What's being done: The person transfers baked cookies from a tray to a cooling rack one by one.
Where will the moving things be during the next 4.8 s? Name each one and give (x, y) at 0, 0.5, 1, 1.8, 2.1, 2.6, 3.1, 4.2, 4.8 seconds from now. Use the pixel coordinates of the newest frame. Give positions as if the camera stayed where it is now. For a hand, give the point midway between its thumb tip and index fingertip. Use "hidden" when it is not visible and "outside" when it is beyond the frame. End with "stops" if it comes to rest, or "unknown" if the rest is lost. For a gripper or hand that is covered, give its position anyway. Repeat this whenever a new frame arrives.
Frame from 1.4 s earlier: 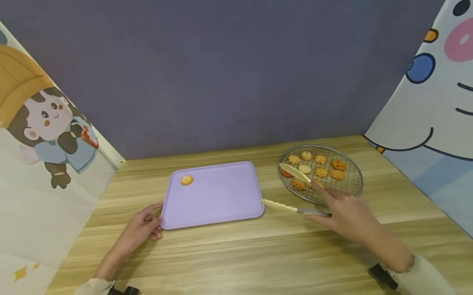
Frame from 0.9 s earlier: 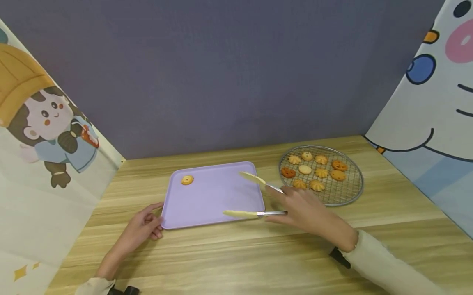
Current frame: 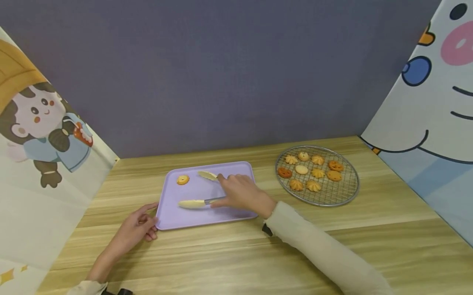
metal tongs with cream tips: (211, 191) (196, 187) (198, 182) (200, 186) (200, 188) (201, 185) (205, 186) (230, 189) (243, 194)
round golden cookie: (183, 179) (183, 179) (183, 179) (187, 182) (186, 183) (188, 182) (189, 183) (209, 185) (221, 189)
right hand: (216, 194) (203, 194) (204, 192) (205, 195) (205, 196) (206, 194) (207, 191) (234, 194) (249, 199)

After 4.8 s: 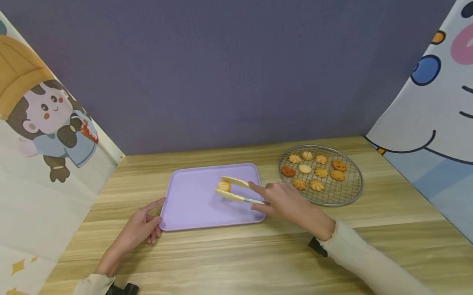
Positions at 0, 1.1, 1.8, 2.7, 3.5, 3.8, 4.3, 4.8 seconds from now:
metal tongs with cream tips: (245, 193) (291, 199) (320, 195) (357, 194) (360, 197) (356, 197) (327, 202) (315, 227)
round golden cookie: (224, 187) (264, 188) (295, 179) (333, 180) (336, 185) stops
right hand: (252, 197) (295, 203) (327, 200) (364, 200) (367, 205) (362, 202) (336, 207) (325, 229)

